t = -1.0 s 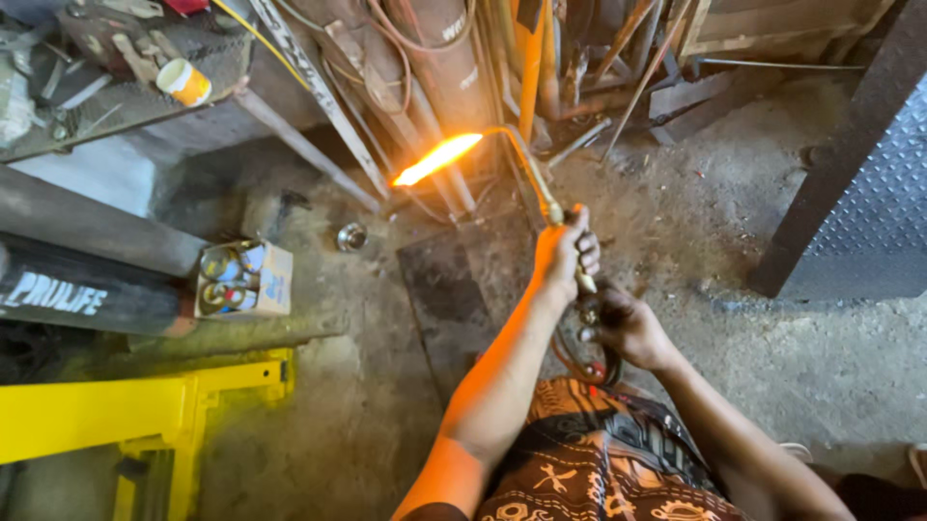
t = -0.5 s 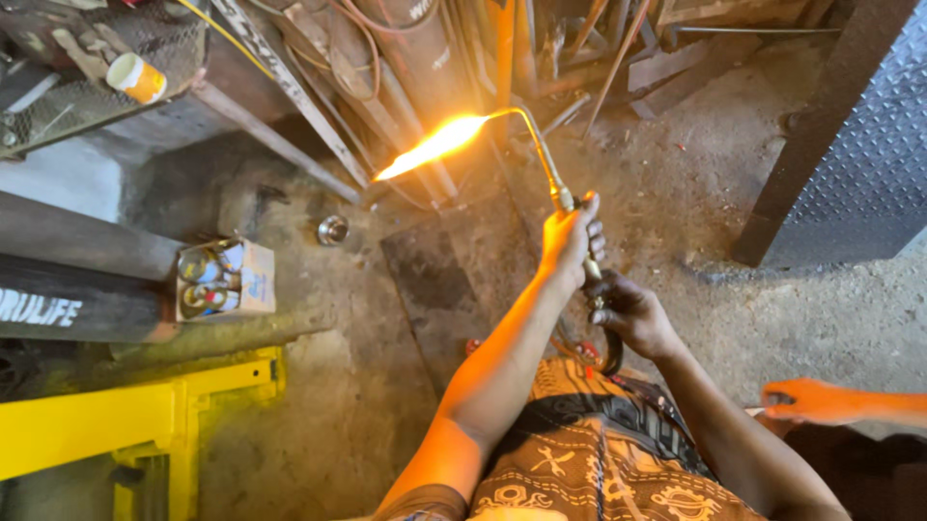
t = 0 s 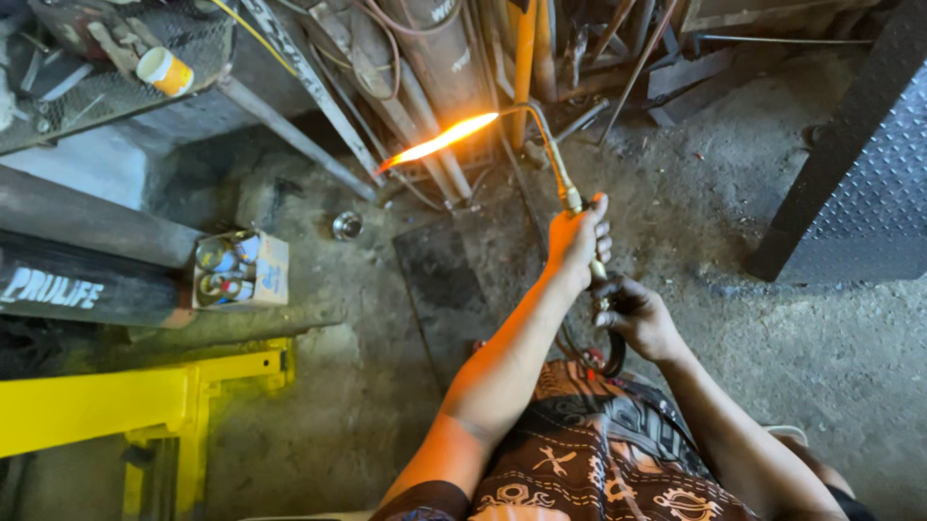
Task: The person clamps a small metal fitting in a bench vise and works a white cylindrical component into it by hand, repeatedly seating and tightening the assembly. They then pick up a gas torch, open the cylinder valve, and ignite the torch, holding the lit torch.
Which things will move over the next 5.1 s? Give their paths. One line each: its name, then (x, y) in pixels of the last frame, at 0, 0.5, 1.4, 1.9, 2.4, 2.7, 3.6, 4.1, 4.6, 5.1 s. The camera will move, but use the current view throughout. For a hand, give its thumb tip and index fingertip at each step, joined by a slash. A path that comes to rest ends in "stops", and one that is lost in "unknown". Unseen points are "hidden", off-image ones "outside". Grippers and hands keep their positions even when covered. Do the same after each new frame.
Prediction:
brass gas torch with hose: (571, 200) (569, 194) (585, 184) (589, 180) (569, 127) (544, 124) (553, 135) (555, 141) (555, 143) (536, 156)
left hand: (607, 191)/(601, 208) (605, 187)/(598, 207) (618, 179)/(608, 201) (623, 177)/(612, 199) (601, 127)/(595, 157) (580, 125)/(577, 147) (587, 137)/(574, 158) (589, 143)/(576, 165) (590, 146)/(578, 164) (572, 155)/(565, 166)
right hand: (581, 309)/(582, 287) (581, 305)/(579, 278) (632, 249)/(614, 262) (622, 256)/(612, 266) (591, 222)/(592, 234) (574, 217)/(573, 225) (578, 227)/(569, 235) (578, 233)/(572, 239) (577, 235)/(571, 241) (546, 273)/(561, 239)

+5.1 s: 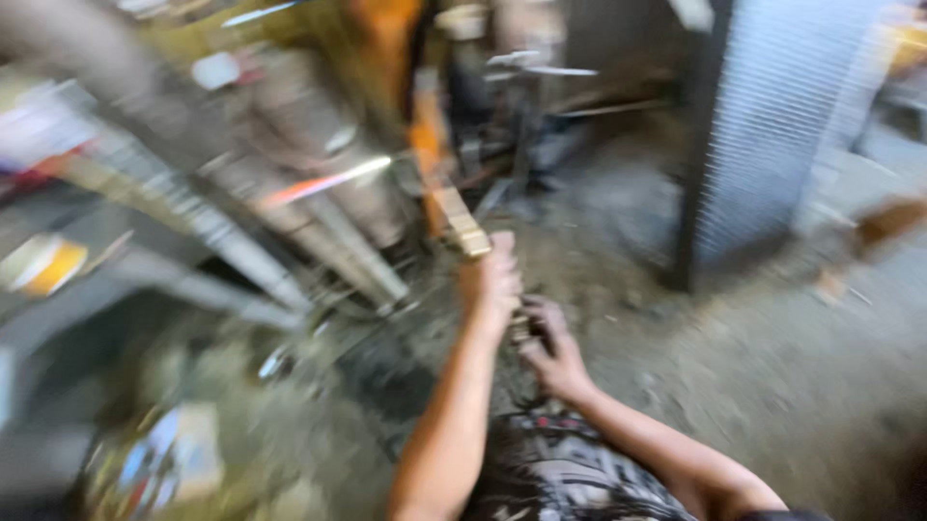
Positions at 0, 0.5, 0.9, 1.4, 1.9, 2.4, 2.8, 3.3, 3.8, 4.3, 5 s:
brass gas torch with hose: (475, 242) (472, 249) (474, 248) (495, 223) (492, 223) (499, 225) (492, 227) (487, 227) (484, 228) (485, 226) (486, 237)
left hand: (505, 233)/(502, 243) (501, 238)/(498, 260) (505, 239)/(499, 257) (522, 213)/(517, 233) (520, 214)/(516, 231) (524, 214)/(520, 233) (518, 215)/(515, 233) (515, 215)/(509, 234) (511, 216)/(508, 235) (512, 215)/(510, 236) (514, 232)/(505, 252)
right hand: (517, 341)/(519, 306) (509, 357)/(513, 336) (513, 356)/(517, 330) (519, 323)/(523, 301) (540, 289)/(534, 277) (545, 289)/(538, 283) (542, 292)/(535, 286) (537, 290)/(531, 286) (536, 290)/(528, 287) (537, 290)/(529, 287) (548, 297)/(526, 279)

